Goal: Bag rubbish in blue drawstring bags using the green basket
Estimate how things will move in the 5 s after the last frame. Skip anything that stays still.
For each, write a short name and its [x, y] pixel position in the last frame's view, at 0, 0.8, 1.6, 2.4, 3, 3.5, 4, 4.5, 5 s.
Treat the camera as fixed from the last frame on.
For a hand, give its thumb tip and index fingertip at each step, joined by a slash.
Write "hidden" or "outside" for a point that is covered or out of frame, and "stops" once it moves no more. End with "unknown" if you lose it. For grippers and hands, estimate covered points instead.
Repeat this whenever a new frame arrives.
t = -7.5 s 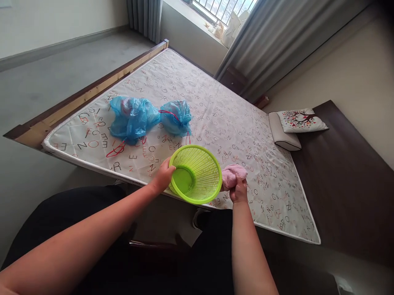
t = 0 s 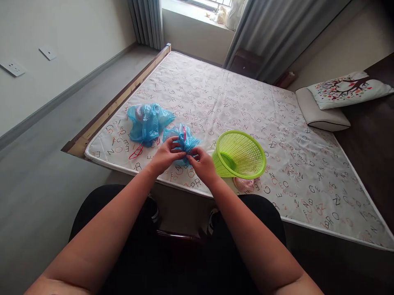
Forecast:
blue bag with red drawstring: [182, 144] [184, 145] [187, 145] [186, 145] [185, 144] [185, 143] [184, 146] [183, 147] [185, 156]
left hand: [187, 155]/[180, 141] [186, 142]/[179, 141] [180, 144]/[175, 140] [181, 141]/[180, 149] [192, 153]/[189, 155] [191, 149]/[188, 152] [182, 139]/[178, 143] [153, 130]/[154, 136] [143, 120]/[144, 126]
right hand: [186, 156]/[189, 156] [192, 152]/[194, 155] [200, 148]/[206, 148] [201, 149]/[204, 147] [201, 146]/[206, 146] [207, 144]/[206, 143] [193, 152]/[194, 153] [213, 144]/[215, 144] [188, 175]/[192, 176]

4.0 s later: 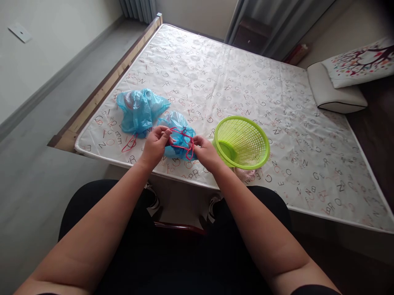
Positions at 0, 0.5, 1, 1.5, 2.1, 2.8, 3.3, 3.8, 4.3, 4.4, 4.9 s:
blue bag with red drawstring: [177, 136] [176, 137] [179, 147] [179, 144] [180, 148] [181, 149] [180, 148] [180, 148] [180, 147] [180, 147] [178, 142]
left hand: [173, 128]/[169, 133] [140, 119]/[142, 125] [124, 107]/[128, 115] [176, 148]/[169, 128] [180, 144]/[178, 132] [183, 142]/[181, 143] [183, 146]/[184, 144] [180, 145]/[180, 139] [177, 146]/[178, 147] [174, 145]/[175, 145] [164, 128]/[162, 129]
right hand: [186, 143]/[189, 144] [209, 132]/[212, 132] [183, 167]/[187, 168] [184, 158]/[195, 132] [200, 139]/[202, 144] [190, 140]/[189, 141] [186, 145]/[187, 145] [191, 142]/[193, 147] [211, 126]/[210, 130] [219, 121]/[214, 126] [190, 154]/[194, 160]

